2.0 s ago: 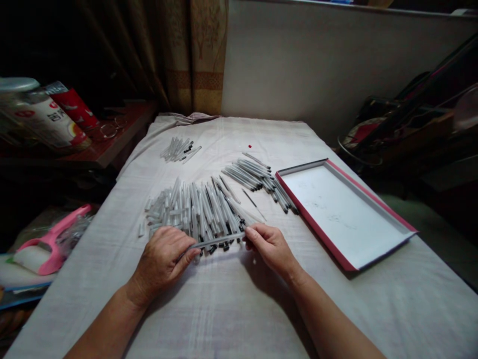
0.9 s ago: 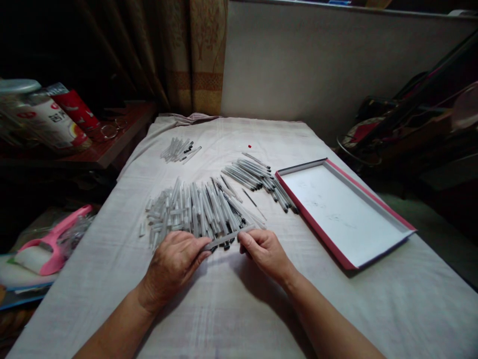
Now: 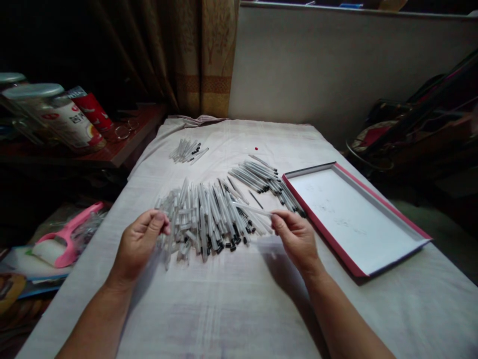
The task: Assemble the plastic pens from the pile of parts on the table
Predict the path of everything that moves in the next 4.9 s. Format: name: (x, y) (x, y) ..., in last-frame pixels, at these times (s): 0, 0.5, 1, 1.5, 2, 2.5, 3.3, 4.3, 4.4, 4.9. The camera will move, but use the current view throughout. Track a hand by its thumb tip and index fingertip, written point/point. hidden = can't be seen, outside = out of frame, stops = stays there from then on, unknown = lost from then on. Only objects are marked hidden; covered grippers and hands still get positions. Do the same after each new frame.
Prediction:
grey plastic pen: hidden hidden hidden (252, 182) (222, 229) (225, 237) (231, 239) (229, 242) (229, 244) (223, 236)
thin pen refill: (254, 209) (245, 218) hidden hidden hidden hidden hidden hidden hidden hidden
left hand: (160, 215)/(163, 225) (158, 214)/(161, 211) (159, 212)/(160, 208) (162, 213)/(162, 206) (202, 237)/(205, 223) (205, 243)/(207, 238) (210, 251)/(209, 248) (210, 253)/(208, 254) (208, 253)/(206, 262) (202, 248)/(201, 262)
right hand: (272, 216)/(266, 216) (249, 227)/(246, 222) (260, 192)/(259, 189) (262, 190)/(264, 190) (248, 225)/(247, 226) (250, 228)/(250, 235) (255, 228)/(251, 231) (253, 236)/(249, 235) (254, 237)/(250, 235) (260, 225)/(258, 224)

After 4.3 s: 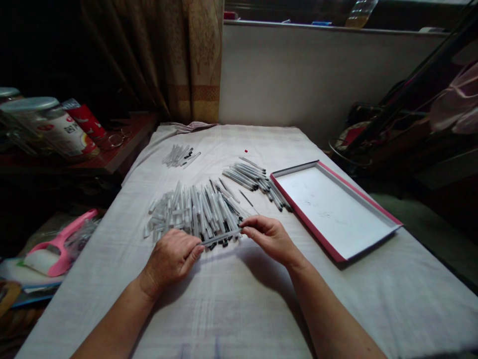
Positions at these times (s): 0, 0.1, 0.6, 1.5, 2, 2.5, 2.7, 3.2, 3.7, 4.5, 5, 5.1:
grey plastic pen: (220, 237) (220, 239) (215, 232) (215, 233) (200, 223) (216, 238) (212, 242) (164, 236) hidden hidden hidden hidden
grey plastic pen: hidden hidden hidden hidden hidden hidden hidden hidden hidden (248, 177) (217, 230) (217, 231)
left hand: (202, 247)/(201, 250) (200, 248)/(199, 258) (194, 243)/(194, 258) (196, 245)/(197, 246) (185, 234)/(185, 230) (198, 244)/(202, 238) (204, 250)/(196, 254) (165, 222)/(164, 222) (177, 231)/(173, 228) (171, 226)/(173, 223) (195, 239)/(196, 232) (195, 240)/(197, 234)
right hand: (242, 230)/(238, 230) (243, 230)/(239, 229) (247, 220)/(246, 219) (237, 224)/(239, 230) (259, 207)/(258, 208) (233, 225)/(237, 242) (228, 232)/(236, 249) (251, 211)/(245, 205) (249, 205)/(246, 205) (256, 189)/(255, 188) (239, 224)/(239, 226) (240, 225)/(240, 225)

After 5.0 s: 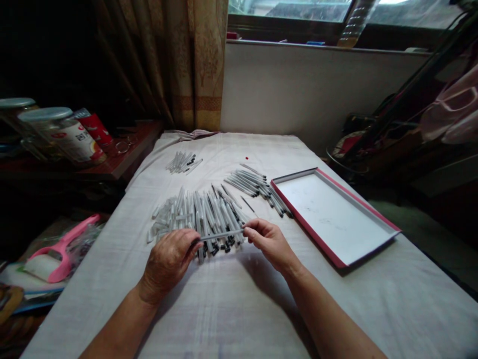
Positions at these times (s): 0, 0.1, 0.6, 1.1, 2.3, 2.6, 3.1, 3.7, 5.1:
grey plastic pen: (221, 235) (221, 236) (217, 239) (220, 238) (222, 237) (208, 227) (218, 230) (203, 221) (193, 236)
thin pen refill: hidden hidden hidden hidden hidden hidden hidden (260, 201) (251, 207)
left hand: (199, 244)/(200, 237) (200, 245)/(201, 239) (203, 247)/(203, 243) (205, 248)/(204, 243) (203, 246)/(203, 240) (196, 240)/(198, 246) (199, 243)/(203, 239) (188, 235)/(188, 230) (194, 238)/(189, 248)
right hand: (242, 229)/(243, 232) (243, 230)/(243, 230) (247, 232)/(244, 231) (247, 229)/(245, 228) (246, 229)/(244, 227) (252, 222)/(250, 221) (248, 223)/(241, 223) (277, 207)/(275, 207) (268, 211)/(264, 210)

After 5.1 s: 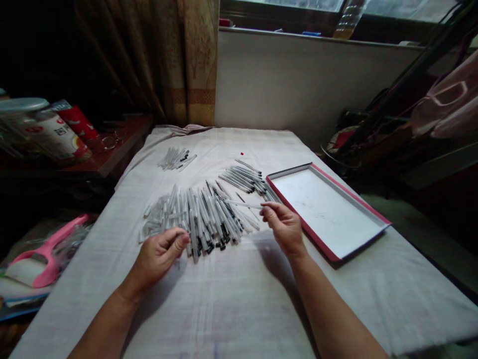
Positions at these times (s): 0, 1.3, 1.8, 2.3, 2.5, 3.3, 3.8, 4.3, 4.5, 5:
grey plastic pen: hidden (241, 189) (220, 234) (223, 236) (224, 238) (223, 240) (216, 238) (219, 237) (218, 241) (223, 238)
left hand: (188, 237)/(183, 247) (191, 239)/(197, 229) (198, 242)/(199, 234) (200, 245)/(201, 242) (201, 247)/(201, 243) (200, 250)/(200, 245) (197, 248)/(198, 245) (198, 250)/(199, 244) (198, 250)/(200, 244) (201, 252)/(204, 243)
right hand: (264, 208)/(259, 206) (252, 197)/(252, 197) (245, 228)/(247, 231) (249, 227)/(247, 226) (248, 230)/(250, 234) (246, 232)/(247, 236) (252, 224)/(249, 222) (247, 224)/(243, 228) (241, 231)/(241, 237) (245, 228)/(239, 230)

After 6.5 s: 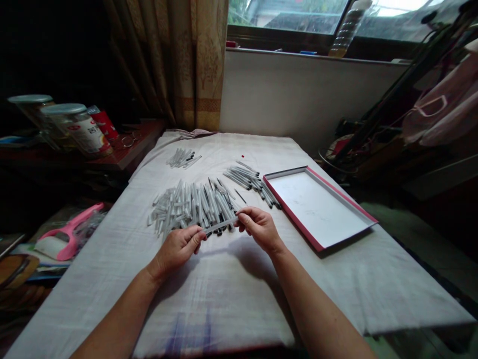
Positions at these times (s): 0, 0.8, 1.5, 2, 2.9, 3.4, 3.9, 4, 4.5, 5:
grey plastic pen: (220, 225) (184, 214) hidden hidden hidden hidden hidden hidden hidden hidden
grey plastic pen: hidden hidden hidden (238, 179) (217, 221) stops
left hand: (207, 234)/(204, 245) (181, 217)/(186, 202) (180, 217)/(182, 204) (180, 217)/(182, 204) (194, 229)/(195, 223) (196, 231)/(196, 227) (196, 231)/(197, 228) (196, 231)/(197, 228) (197, 232)/(198, 230) (196, 230)/(196, 234)
right hand: (237, 214)/(236, 217) (235, 206)/(232, 204) (248, 190)/(249, 190) (245, 189)/(248, 189) (237, 217)/(239, 217) (236, 218)/(236, 221) (235, 221)/(235, 216) (235, 218)/(235, 220) (236, 220)/(235, 220) (243, 216)/(242, 214)

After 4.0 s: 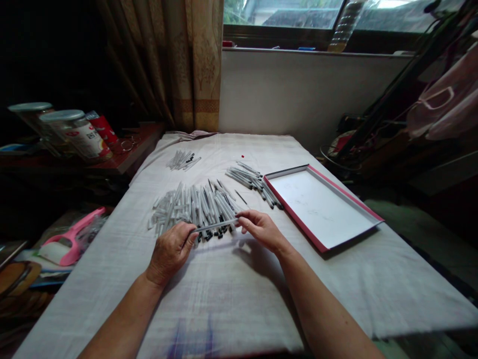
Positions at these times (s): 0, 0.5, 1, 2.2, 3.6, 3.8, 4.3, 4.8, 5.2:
grey plastic pen: (215, 225) (216, 226) (217, 223) (203, 217) (179, 221) hidden hidden hidden hidden
grey plastic pen: hidden hidden hidden hidden hidden hidden hidden (245, 169) (218, 214)
left hand: (196, 235)/(197, 231) (197, 235)/(197, 234) (196, 234)/(195, 237) (188, 228)/(186, 224) (174, 212)/(177, 220) (185, 206)/(185, 201) (180, 207)/(182, 198) (181, 211)/(185, 200) (200, 220)/(201, 208)
right hand: (235, 221)/(235, 222) (235, 223)/(236, 222) (244, 217)/(242, 215) (247, 209)/(246, 210) (253, 200)/(250, 201) (241, 207)/(237, 203) (253, 185)/(252, 184) (253, 180)/(253, 181) (242, 208)/(242, 223)

